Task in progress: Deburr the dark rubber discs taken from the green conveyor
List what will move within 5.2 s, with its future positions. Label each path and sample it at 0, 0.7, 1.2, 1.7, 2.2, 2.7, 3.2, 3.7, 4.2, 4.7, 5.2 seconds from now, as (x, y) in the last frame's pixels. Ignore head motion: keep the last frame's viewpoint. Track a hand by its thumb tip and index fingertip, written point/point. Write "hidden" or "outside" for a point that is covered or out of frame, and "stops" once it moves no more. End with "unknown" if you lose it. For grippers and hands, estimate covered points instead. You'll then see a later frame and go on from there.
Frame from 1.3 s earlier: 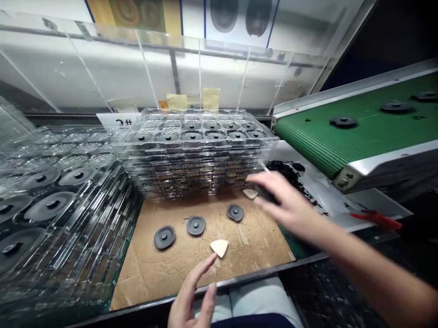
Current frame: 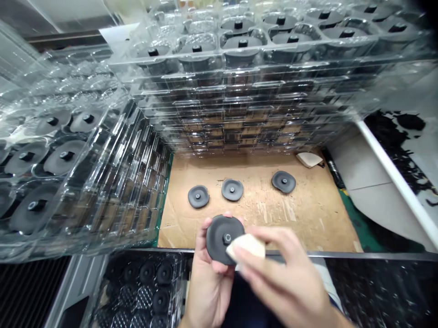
dark rubber disc: (226, 240) (227, 247) (232, 254) (255, 274) (252, 273) (260, 284) (259, 291) (246, 259) (248, 250) (250, 262) (270, 283)
cream triangular sponge: (246, 248) (251, 257) (246, 219) (275, 239) (275, 299) (278, 307) (263, 253) (290, 257) (291, 244) (243, 286) (288, 273)
left hand: (220, 257)/(207, 221) (227, 266)/(212, 225) (211, 274)/(215, 228) (238, 303)/(233, 239) (265, 324)/(224, 254) outside/(230, 252) (265, 325)/(230, 251) (241, 287)/(224, 230) (238, 261)/(240, 224) (262, 283)/(247, 236) (276, 315)/(256, 243)
right hand: (251, 258)/(234, 246) (258, 255)/(239, 247) (261, 251)/(241, 248) (280, 249)/(262, 242) (292, 294)/(268, 284) (300, 301)/(274, 290) (287, 313)/(261, 294) (298, 269)/(285, 251) (287, 243)/(275, 233) (273, 302)/(245, 301) (297, 282)/(277, 284)

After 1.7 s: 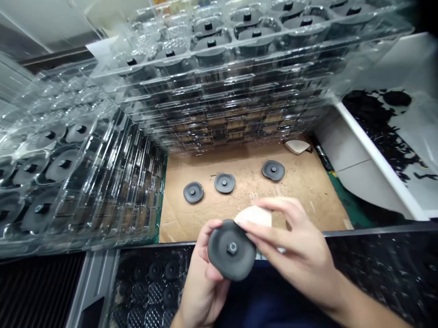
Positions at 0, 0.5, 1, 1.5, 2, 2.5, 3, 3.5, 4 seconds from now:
dark rubber disc: (232, 250) (225, 246) (230, 254) (231, 261) (223, 238) (230, 232) (231, 242) (247, 257) (248, 278)
cream triangular sponge: (254, 220) (252, 269) (254, 276) (239, 232) (270, 235) (274, 225) (222, 261) (264, 248) hidden
left hand: (214, 272)/(215, 224) (232, 284)/(201, 233) (231, 290)/(206, 231) (233, 285)/(209, 232) (215, 258)/(205, 216) (217, 240)/(224, 211) (240, 257)/(230, 221) (248, 280)/(239, 226) (236, 278)/(245, 238)
right hand: (255, 227)/(238, 222) (262, 262)/(240, 255) (268, 267)/(246, 259) (253, 275)/(229, 261) (273, 244)/(262, 229) (267, 224)/(259, 216) (242, 268)/(219, 270) (268, 252)/(251, 256) (252, 262)/(226, 269)

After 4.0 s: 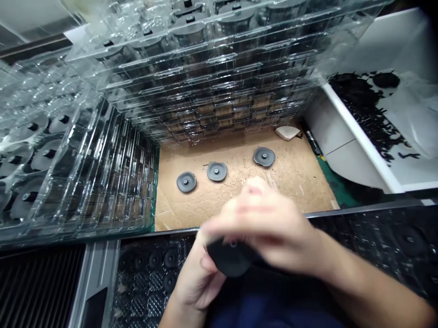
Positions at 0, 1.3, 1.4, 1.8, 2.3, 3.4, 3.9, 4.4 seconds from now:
dark rubber disc: (232, 250) (222, 212) (217, 218) (210, 236) hidden hidden (230, 262) (212, 227)
cream triangular sponge: hidden (210, 236) (215, 245) (203, 214) (209, 248) (207, 260) (222, 222) (231, 199)
left hand: (219, 249)/(232, 217) (217, 224)/(215, 200) (219, 224)/(215, 201) (215, 230)/(214, 207) (235, 234)/(237, 213) unknown
right hand: (230, 230)/(207, 239) (222, 231)/(202, 219) (217, 235)/(197, 226) (216, 237)/(197, 224) (225, 242)/(209, 247) (232, 266)/(210, 275) (227, 228)/(209, 238) (236, 199)/(218, 198)

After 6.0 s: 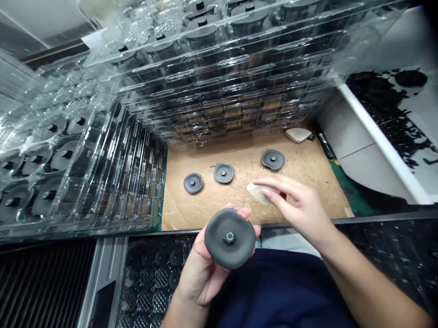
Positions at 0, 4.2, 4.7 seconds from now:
dark rubber disc: (230, 239) (234, 248) (230, 241)
left hand: (207, 245)/(227, 211) (210, 260)/(233, 223) unknown
right hand: (263, 193)/(250, 187) (259, 215)/(248, 217) (235, 248)/(218, 254)

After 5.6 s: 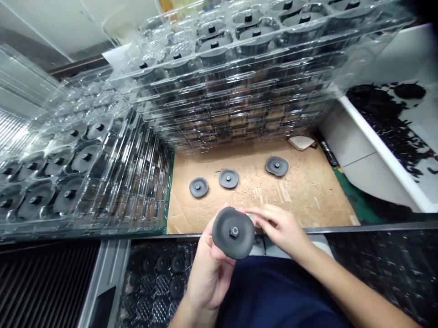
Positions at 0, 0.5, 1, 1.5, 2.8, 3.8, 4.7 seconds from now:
dark rubber disc: (233, 233) (227, 245) (238, 253) (239, 241) (244, 240) (245, 240) (251, 230)
cream triangular sponge: hidden (222, 227) (252, 233) (269, 237) (292, 232) (294, 224) (293, 221)
left hand: (235, 240)/(226, 205) (241, 241)/(233, 211) (244, 243)/(243, 212) (216, 247)/(237, 216) (239, 262)/(234, 217) (243, 252)/(238, 213) (258, 238)/(242, 204)
right hand: (255, 216)/(246, 217) (235, 237)/(216, 230) (253, 233)/(230, 240) (265, 235)/(254, 232) (293, 233)/(275, 211) (289, 222)/(272, 210) (291, 215)/(279, 209)

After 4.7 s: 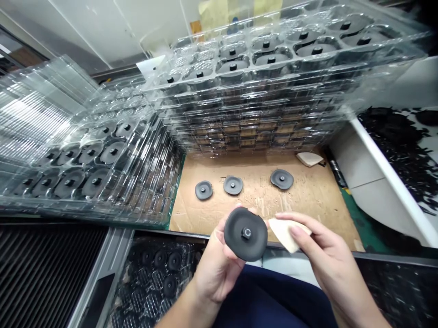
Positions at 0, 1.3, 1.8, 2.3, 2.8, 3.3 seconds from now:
dark rubber disc: (246, 234) hidden (246, 241) (238, 231) (231, 222) (230, 193)
cream triangular sponge: (289, 233) (231, 242) (269, 241) (267, 226) (266, 218) (255, 209)
right hand: (288, 227)/(277, 220) (259, 273)/(235, 258) (270, 246)/(250, 239) (251, 236)/(227, 240) (270, 217)/(264, 212) (257, 208)/(251, 205)

